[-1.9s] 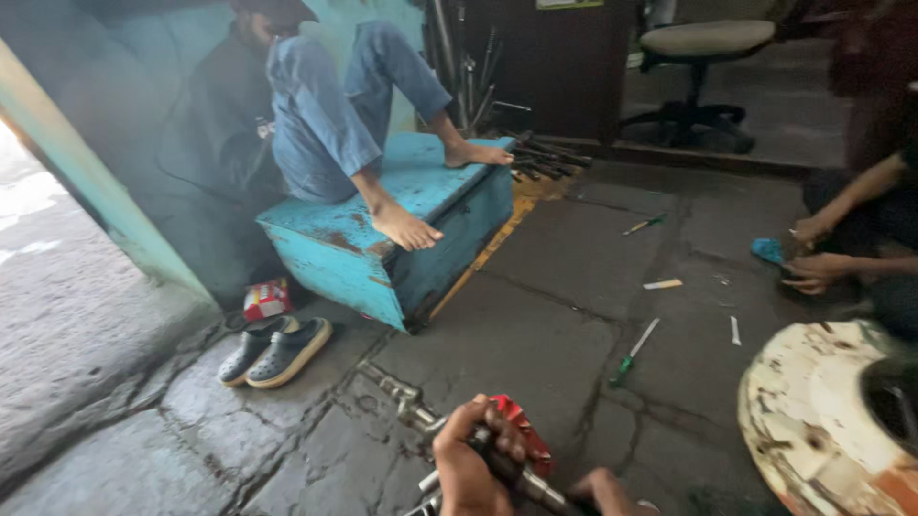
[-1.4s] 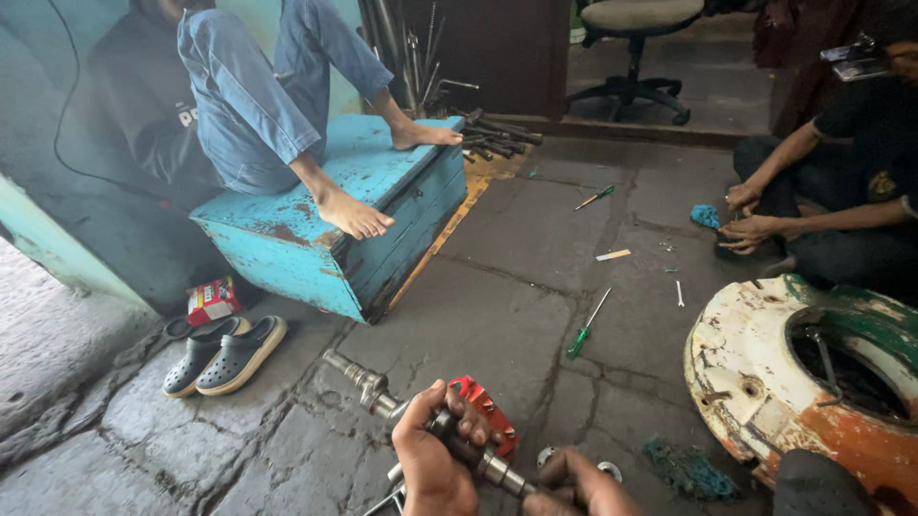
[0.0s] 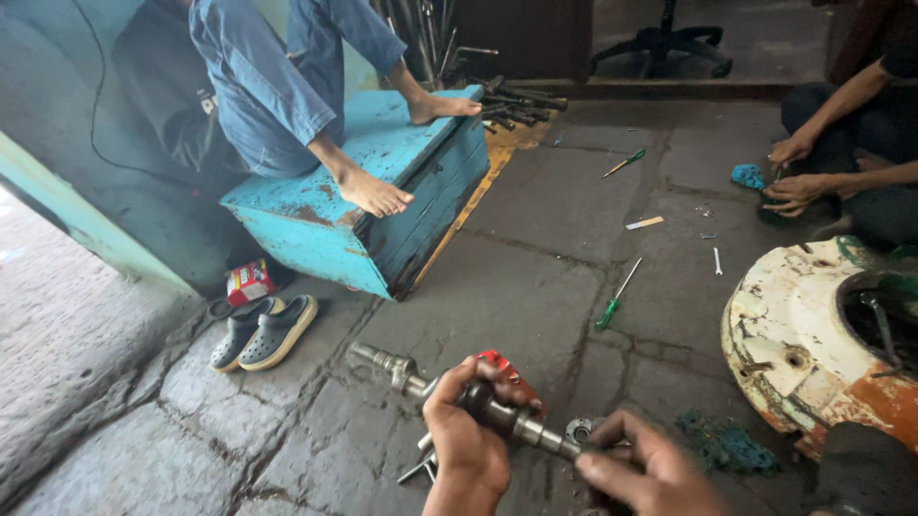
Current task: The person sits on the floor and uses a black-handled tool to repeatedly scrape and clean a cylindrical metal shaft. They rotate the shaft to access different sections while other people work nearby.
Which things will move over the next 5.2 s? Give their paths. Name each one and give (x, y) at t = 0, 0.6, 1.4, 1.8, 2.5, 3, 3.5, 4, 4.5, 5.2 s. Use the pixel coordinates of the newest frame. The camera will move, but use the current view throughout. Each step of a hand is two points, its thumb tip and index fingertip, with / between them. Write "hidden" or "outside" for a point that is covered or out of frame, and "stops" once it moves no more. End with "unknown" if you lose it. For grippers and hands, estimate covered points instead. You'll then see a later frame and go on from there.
black scraping tool: (610, 459) (621, 467) (622, 447) (624, 447) (628, 453) (626, 446) (620, 454) (615, 448) (605, 466) (604, 451)
left hand: (468, 363)/(486, 376) (484, 361)/(523, 360) (483, 364)/(520, 360) (483, 362)/(520, 359) (479, 364)/(515, 363) (472, 363)/(510, 364) (472, 361)/(508, 362) (467, 360)/(501, 361) (470, 359)/(506, 362) (469, 355)/(497, 371)
right hand: (588, 460)/(596, 455) (596, 451)/(597, 445) (596, 462)/(602, 436) (597, 455)/(601, 434) (601, 443)/(604, 431) (598, 455)/(600, 429) (604, 445)/(599, 439) (594, 458)/(595, 436) (581, 457)/(586, 442) (594, 438)/(585, 440)

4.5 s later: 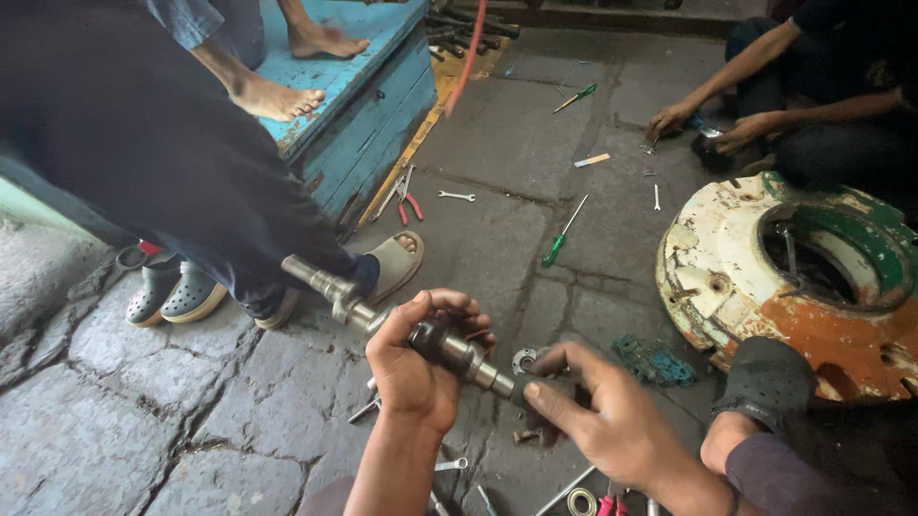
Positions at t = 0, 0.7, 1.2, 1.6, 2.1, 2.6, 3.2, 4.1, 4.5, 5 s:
steel camshaft: (425, 338) (429, 334) (432, 341) (432, 342) (436, 345) (435, 345) (433, 350) (440, 348) (439, 329) (438, 323)
black scraping tool: (551, 397) (550, 384) (541, 392) (532, 400) (534, 416) (536, 396) (534, 401) (536, 392) (545, 376) (547, 375)
left hand: (417, 299)/(454, 302) (416, 296)/(445, 311) (427, 299)/(452, 329) (427, 297)/(446, 329) (444, 311)/(454, 335) (442, 310)/(453, 330) (438, 313)/(448, 330) (439, 313)/(451, 334) (441, 289)/(454, 308) (439, 280)/(459, 303)
right hand: (528, 390)/(533, 377) (541, 373)/(532, 375) (538, 368)/(519, 381) (522, 392)/(522, 381) (520, 394)/(516, 391) (525, 395)/(517, 386) (518, 400)/(518, 388) (515, 398)/(516, 387) (525, 376)/(531, 356) (528, 371)/(529, 362)

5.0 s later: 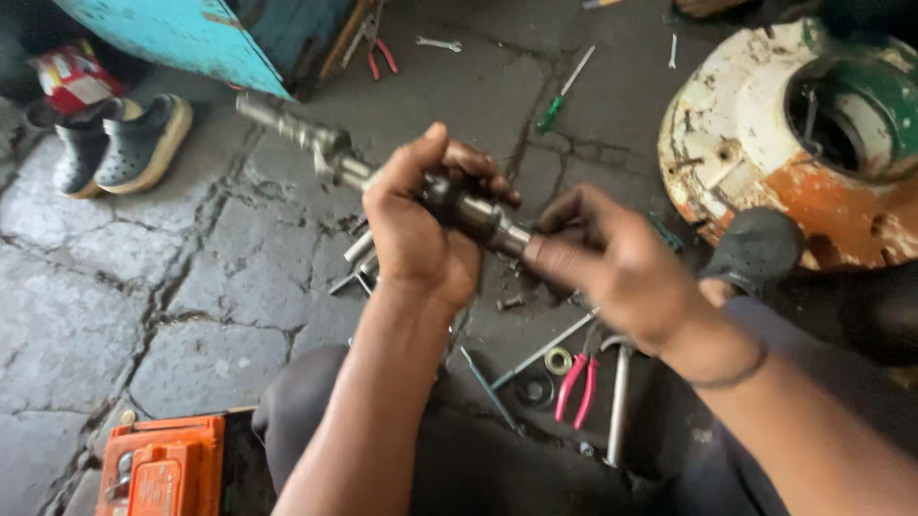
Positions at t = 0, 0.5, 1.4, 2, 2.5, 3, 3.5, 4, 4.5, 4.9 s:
steel camshaft: (427, 189) (428, 191) (390, 189) (362, 190) (366, 200) (381, 205) (378, 205) (384, 204) stops
black scraping tool: (562, 251) (554, 261) (557, 268) (586, 234) (542, 262) (532, 276) (530, 286) (538, 259) (535, 270) (533, 267)
left hand: (428, 129)/(455, 163) (422, 129)/(445, 172) (381, 128)/(402, 171) (340, 136)/(372, 174) (369, 148)/(381, 188) (377, 155)/(384, 188) (385, 154)/(390, 180) (391, 153)/(396, 175) (396, 158)/(398, 185) (390, 154)/(393, 178)
right hand: (540, 247)/(539, 236) (520, 263)/(543, 235) (531, 277)/(550, 220) (594, 205)/(573, 219) (508, 273)/(521, 245) (512, 283)/(527, 255) (508, 277)/(525, 247) (509, 265)/(523, 245) (504, 273)/(520, 257) (507, 268)/(513, 255)

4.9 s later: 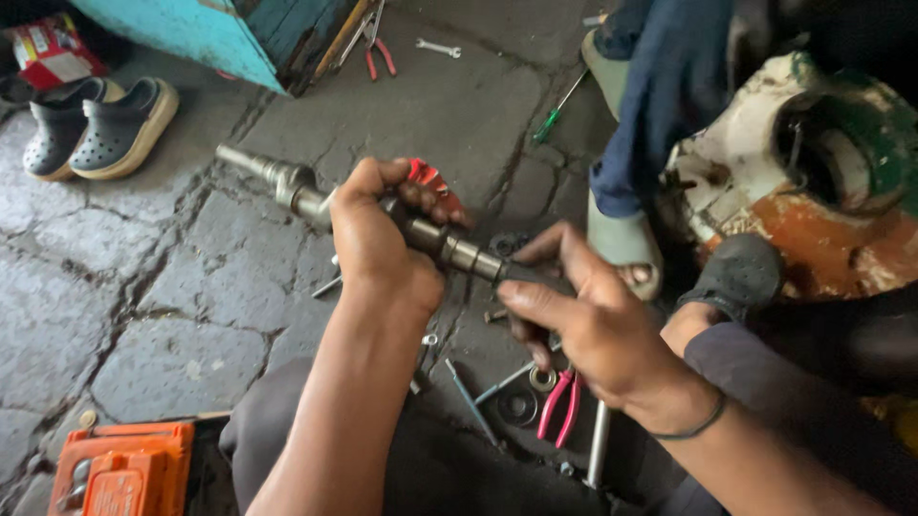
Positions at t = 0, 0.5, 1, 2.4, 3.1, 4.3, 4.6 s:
steel camshaft: (394, 219) (380, 203) (393, 204) stops
black scraping tool: (539, 287) (569, 260) (559, 281) (541, 287) (548, 285) (571, 291) (561, 297)
left hand: (398, 164)/(400, 190) (386, 148)/(391, 173) (404, 149)/(405, 176) (400, 155)/(404, 176) (405, 152)/(407, 176) (394, 146)/(397, 171) (390, 148)/(394, 176)
right hand: (513, 287)/(519, 273) (579, 221)/(564, 232) (548, 252)/(531, 267) (513, 269)/(526, 255) (515, 281)/(532, 266) (573, 257)/(560, 265) (528, 297)/(548, 273)

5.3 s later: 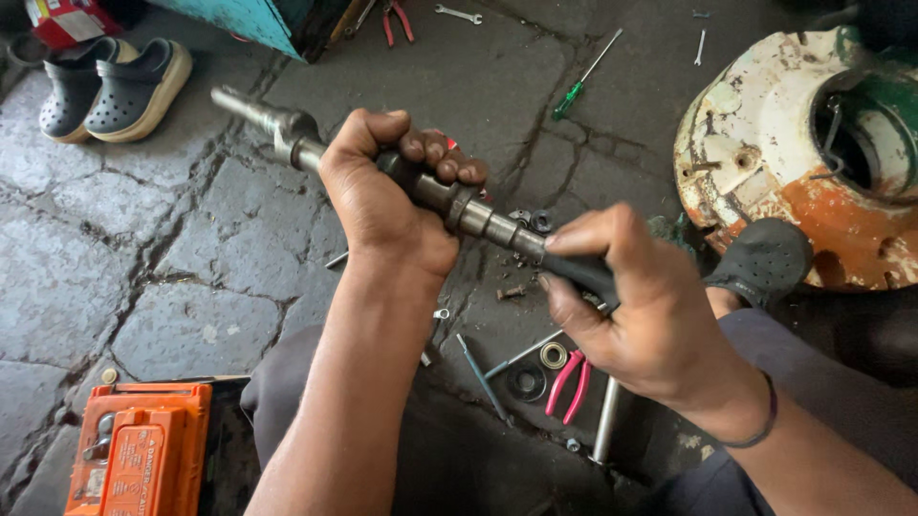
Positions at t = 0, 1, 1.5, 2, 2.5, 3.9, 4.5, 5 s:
steel camshaft: (404, 176) (407, 166) (408, 165) (404, 164) (397, 158) (423, 172) (424, 177) (438, 171)
black scraping tool: (581, 274) (596, 264) (561, 284) (570, 312) (586, 254) (518, 307) (576, 251) (586, 232)
left hand: (395, 116)/(399, 149) (372, 117)/(392, 179) (415, 129)/(426, 180) (422, 120)/(426, 161) (409, 123)/(422, 173) (437, 151)/(454, 202) (399, 118)/(469, 219) (470, 156)/(516, 219)
right hand: (551, 281)/(575, 249) (611, 222)/(596, 228) (525, 283)/(504, 300) (539, 326)/(538, 297) (571, 240)/(564, 258) (535, 248)/(485, 283) (593, 196)/(543, 212) (597, 206)/(564, 195)

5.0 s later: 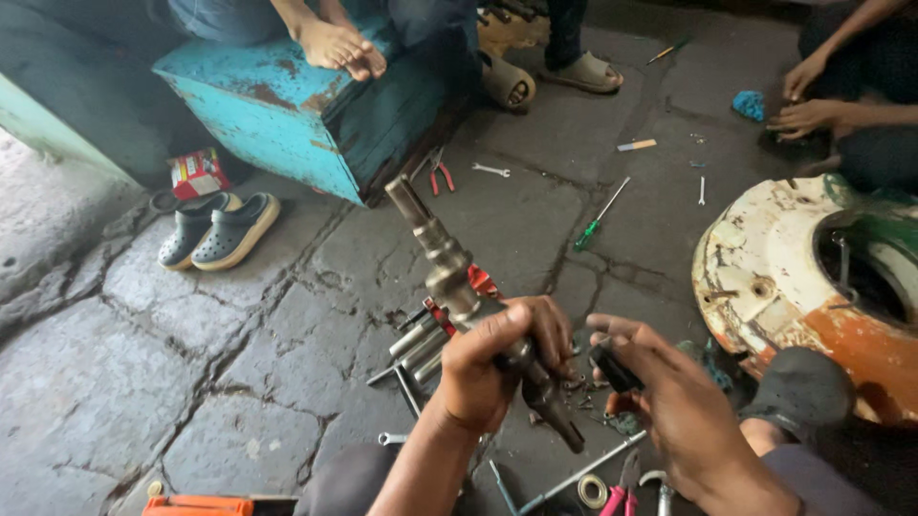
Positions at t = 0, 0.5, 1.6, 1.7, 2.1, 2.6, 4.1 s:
steel camshaft: (491, 324) (508, 310) (537, 324) (538, 327) (534, 324) (536, 311) (506, 312)
black scraping tool: (615, 367) (627, 368) (640, 363) (640, 368) (640, 396) (612, 400) (594, 381)
left hand: (514, 317)/(550, 361) (552, 347)/(541, 334) (562, 296)/(562, 272) (558, 297)/(561, 274) (547, 291)/(557, 278) (514, 299)/(510, 277) (481, 266)/(491, 282)
right hand: (622, 345)/(593, 333) (636, 358)/(621, 326) (645, 345)/(624, 343) (646, 345)/(630, 342) (638, 372)/(628, 368) (587, 395)/(614, 375) (581, 359)/(577, 352)

